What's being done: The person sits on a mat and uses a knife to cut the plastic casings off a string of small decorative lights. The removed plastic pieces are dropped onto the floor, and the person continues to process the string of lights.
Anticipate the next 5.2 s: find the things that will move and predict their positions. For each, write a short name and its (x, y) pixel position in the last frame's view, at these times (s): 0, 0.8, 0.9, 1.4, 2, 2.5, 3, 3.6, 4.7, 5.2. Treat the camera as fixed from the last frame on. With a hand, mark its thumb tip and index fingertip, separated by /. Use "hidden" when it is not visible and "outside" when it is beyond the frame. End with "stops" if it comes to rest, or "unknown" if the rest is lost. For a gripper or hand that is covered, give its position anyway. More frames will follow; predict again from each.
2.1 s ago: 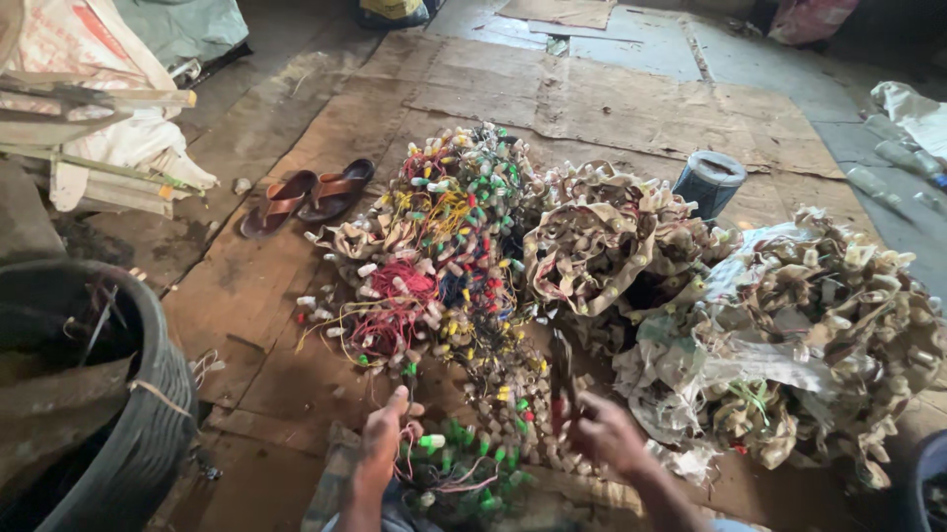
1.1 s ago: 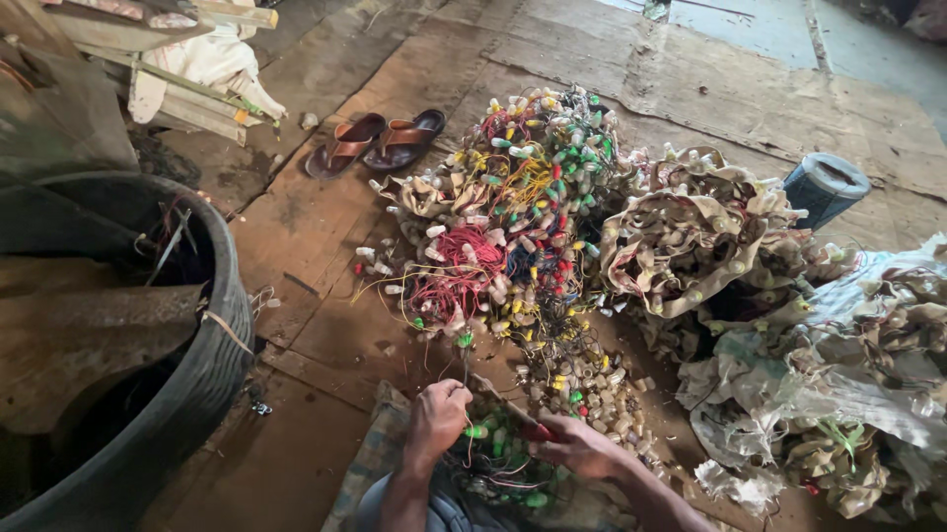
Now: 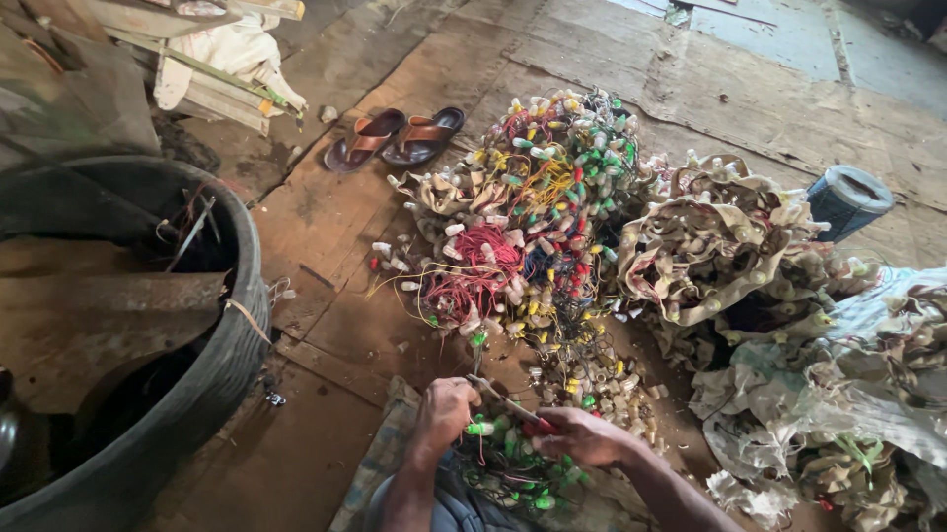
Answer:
red-handled metal snips: (518, 412) (614, 396) (622, 403) (633, 425) (577, 438) (554, 450) (555, 448) (557, 444) (553, 451) (561, 418)
bunch of green string lights: (513, 460) (550, 460) (540, 458) (550, 473) (535, 487) (532, 491) (538, 491) (537, 486) (522, 490) (540, 501)
left hand: (471, 402)/(476, 401) (529, 459)/(533, 454) (571, 500)/(561, 493) (494, 390)/(469, 379) (483, 422)/(493, 421) (489, 427)/(490, 427) (501, 429)/(499, 429) (502, 427)/(499, 423) (492, 415)/(497, 422) (507, 409)/(511, 410)
right hand: (533, 446)/(531, 436) (605, 405)/(612, 429) (616, 419)/(625, 438) (638, 429)/(626, 438) (590, 477)/(580, 451) (573, 482)/(553, 452) (568, 470)/(551, 436) (574, 463)/(566, 444) (555, 460)/(553, 473) (540, 442)/(539, 444)

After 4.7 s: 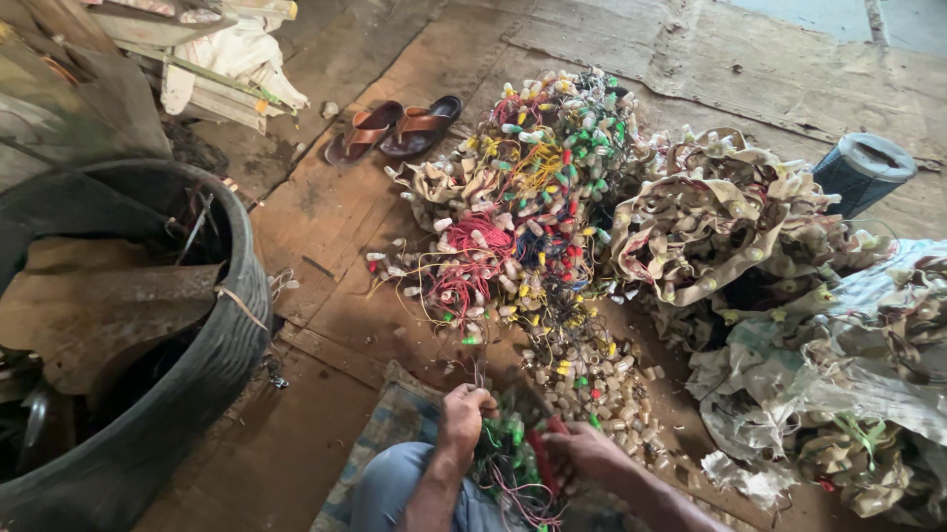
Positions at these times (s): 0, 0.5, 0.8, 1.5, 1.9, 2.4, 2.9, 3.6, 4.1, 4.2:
red-handled metal snips: (543, 424) (548, 391) (549, 377) (632, 329) (545, 418) (540, 417) (533, 416) (562, 395) (704, 345) (711, 355)
bunch of green string lights: (513, 463) (527, 472) (533, 467) (523, 445) (519, 446) (520, 448) (517, 452) (518, 444) (543, 452) (528, 446)
left hand: (483, 392)/(488, 398) (495, 385)/(499, 385) (510, 389)/(510, 388) (469, 378)/(476, 379) (477, 384)/(479, 384) (480, 390)/(484, 390) (478, 390)/(479, 392) (466, 382)/(467, 382) (555, 405)/(552, 368) (568, 400)/(559, 385)
right hand: (544, 433)/(544, 446) (527, 415)/(527, 417) (543, 399)/(524, 394) (620, 387)/(614, 366) (571, 445)/(566, 441) (578, 451)/(562, 436) (540, 441)/(549, 445) (576, 416)/(571, 416) (691, 362)/(677, 362) (694, 360)/(679, 361)

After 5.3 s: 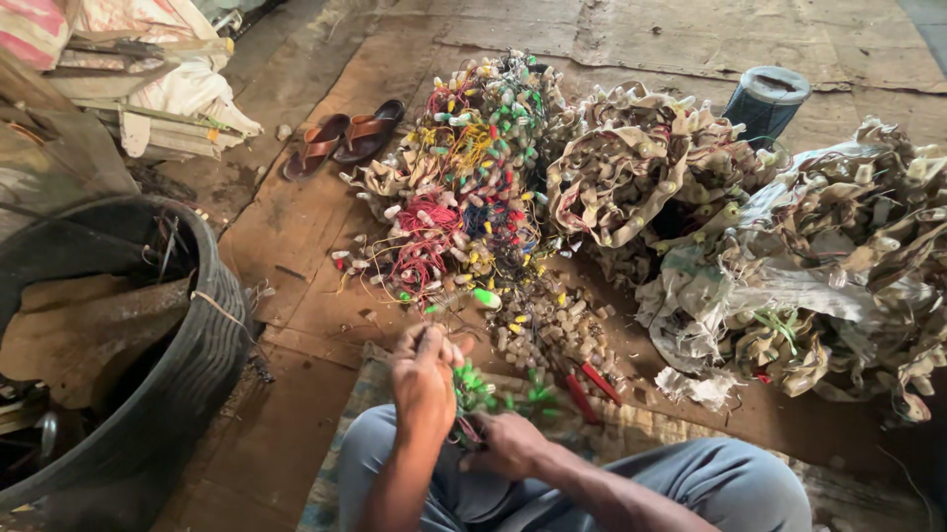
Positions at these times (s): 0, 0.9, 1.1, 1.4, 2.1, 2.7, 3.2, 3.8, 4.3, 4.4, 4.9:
bunch of green string lights: (473, 396) (510, 287) (501, 324) (465, 344) (463, 356) stops
left hand: (435, 327)/(440, 325) (456, 273)/(461, 262) (426, 291)/(424, 279) (457, 334)/(453, 298) (527, 367)/(515, 333) (528, 353)/(522, 352) (521, 357)/(525, 345) (524, 348)/(522, 343) (524, 347)/(522, 343) (523, 347)/(522, 344) (514, 347)/(510, 325)
right hand: (462, 453)/(466, 407) (592, 294)/(590, 289) (555, 335)/(561, 316) (525, 339)/(540, 353) (553, 358)/(536, 341) (553, 330)/(546, 355) (541, 337)/(539, 345) (536, 344)/(534, 340) (549, 339)/(548, 329) (549, 334)/(544, 332) (545, 327)/(541, 333)

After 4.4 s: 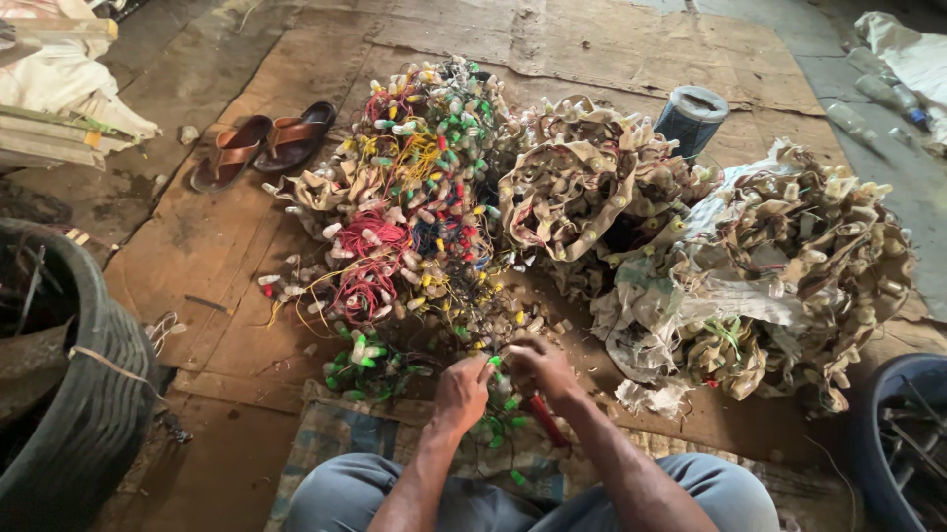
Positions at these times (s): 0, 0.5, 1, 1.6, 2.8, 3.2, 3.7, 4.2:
red-handled metal snips: (540, 409) (540, 409) (539, 408) (539, 376) (501, 381) (495, 377) (541, 369) (543, 379)
left hand: (490, 365)/(488, 362) (483, 367)/(479, 344) (478, 350)/(476, 352) (470, 346)/(469, 344) (457, 345)/(457, 346) (459, 345)/(457, 341) (458, 338)/(457, 339) (477, 359)/(474, 349)
right hand: (516, 350)/(510, 348) (513, 343)/(508, 350) (543, 389)/(551, 393) (540, 380)/(550, 390) (512, 410)/(509, 397) (506, 399)/(496, 402) (533, 377)/(540, 394) (495, 383)/(496, 361)

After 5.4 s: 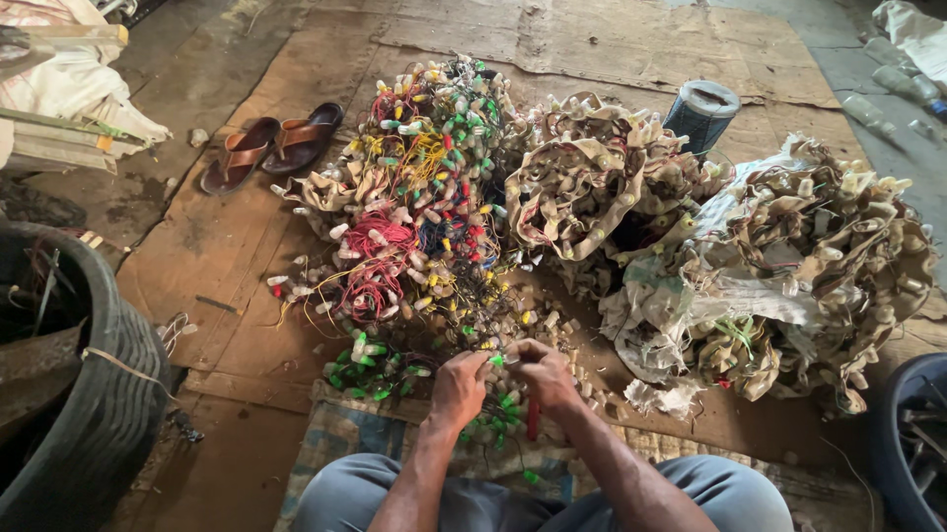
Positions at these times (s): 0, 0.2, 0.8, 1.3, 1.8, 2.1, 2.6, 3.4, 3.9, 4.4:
red-handled metal snips: (533, 405) (533, 405) (533, 405) (533, 405) (504, 377) (500, 384) (503, 384) (509, 384) (501, 390) (500, 386)
left hand: (489, 365)/(489, 355) (488, 363)/(488, 356) (493, 367)/(494, 357) (483, 356)/(478, 349) (458, 343)/(456, 338) (465, 347)/(461, 341) (467, 356)/(466, 349) (461, 362)/(468, 349) (466, 351)/(465, 345) (465, 352)/(465, 345)
right hand: (509, 363)/(509, 360) (519, 359)/(517, 343) (514, 354)/(509, 350) (548, 389)/(555, 396) (524, 421)/(518, 419) (515, 421)/(510, 420) (523, 416)/(523, 415) (531, 416)/(524, 392) (488, 408)/(506, 424) (511, 409)/(501, 400)

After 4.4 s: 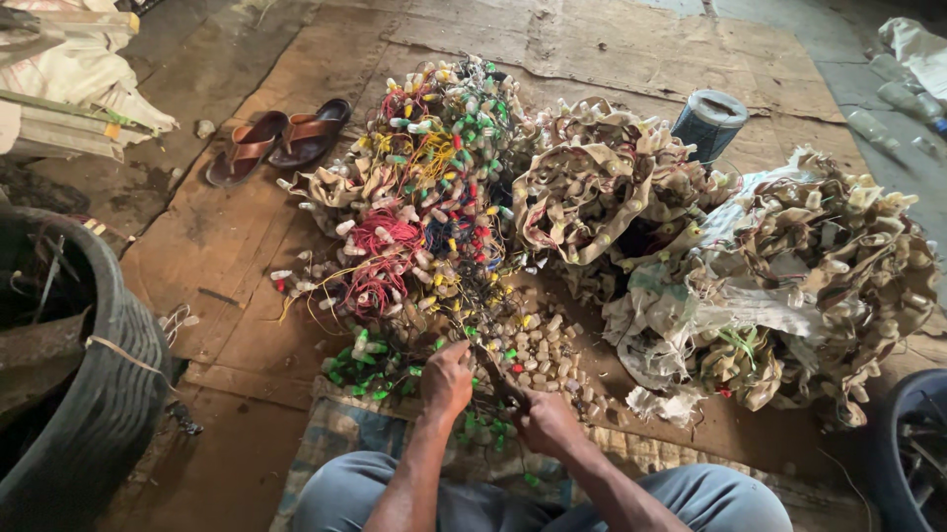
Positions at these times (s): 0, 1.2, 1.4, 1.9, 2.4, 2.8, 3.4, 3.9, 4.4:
red-handled metal snips: (506, 386) (509, 389) (507, 387) (503, 390) (520, 387) (552, 366) (580, 420) stops
bunch of green string lights: (417, 383) (416, 382) (415, 381) (416, 383) (415, 383) (421, 376) (430, 378) (433, 378) (455, 391)
left hand: (468, 351)/(468, 344) (469, 358)/(473, 341) (468, 361)/(472, 345) (470, 357)/(471, 343) (467, 349)/(463, 339) (482, 356)/(478, 345) (506, 386)/(509, 378) (508, 387)/(508, 375) (522, 393)/(523, 379)
right hand: (513, 409)/(503, 400) (523, 413)/(510, 395) (517, 412)/(514, 404) (503, 414)/(497, 399) (513, 394)/(516, 405) (543, 375)/(547, 386) (521, 369)/(523, 389) (534, 395)/(522, 373) (528, 371)/(527, 388)

